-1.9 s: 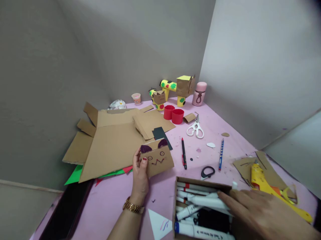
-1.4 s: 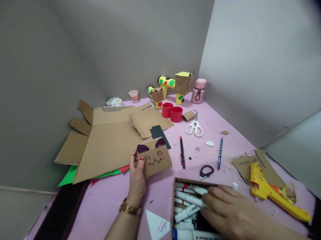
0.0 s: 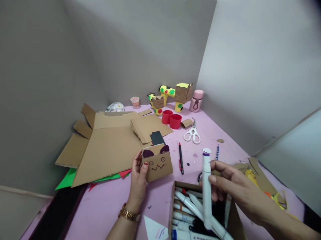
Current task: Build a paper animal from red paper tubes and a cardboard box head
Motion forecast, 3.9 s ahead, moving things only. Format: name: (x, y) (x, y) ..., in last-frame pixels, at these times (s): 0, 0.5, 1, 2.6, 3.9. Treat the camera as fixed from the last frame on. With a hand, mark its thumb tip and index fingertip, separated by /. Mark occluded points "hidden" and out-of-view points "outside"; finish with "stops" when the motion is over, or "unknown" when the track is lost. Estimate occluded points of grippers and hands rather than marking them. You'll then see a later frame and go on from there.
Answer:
cardboard box head with drawn face: (157, 163) (158, 163) (156, 161) (155, 157) (158, 147)
white marker with purple end: (207, 189) (205, 208) (215, 221) (211, 206) (211, 206)
white marker with dark grey end: hidden hidden hidden (233, 188) (243, 182)
left hand: (146, 161)/(142, 151) (146, 161)/(142, 152) (146, 160)/(142, 151) (144, 151)/(143, 147) (191, 236)/(192, 216)
right hand: (205, 175)/(207, 180) (207, 203)/(193, 201) (204, 209)/(204, 211) (257, 182)/(245, 187) (270, 175)/(258, 180)

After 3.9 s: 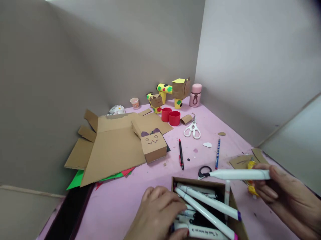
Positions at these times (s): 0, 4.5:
white marker with dark grey end: (240, 175) (228, 174)
white marker with pink end: (206, 213) (206, 225)
left hand: (186, 229)/(187, 210) (188, 221)/(193, 204)
right hand: (265, 167)/(255, 172) (224, 159)/(220, 163)

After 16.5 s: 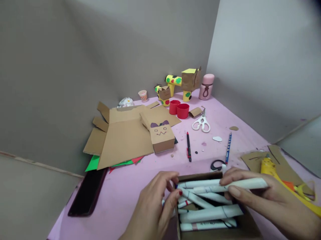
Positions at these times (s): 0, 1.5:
white marker with dark grey end: (236, 185) (218, 200)
left hand: (181, 195)/(185, 183) (196, 193)/(205, 189)
right hand: (224, 190)/(219, 191) (229, 201)/(225, 200)

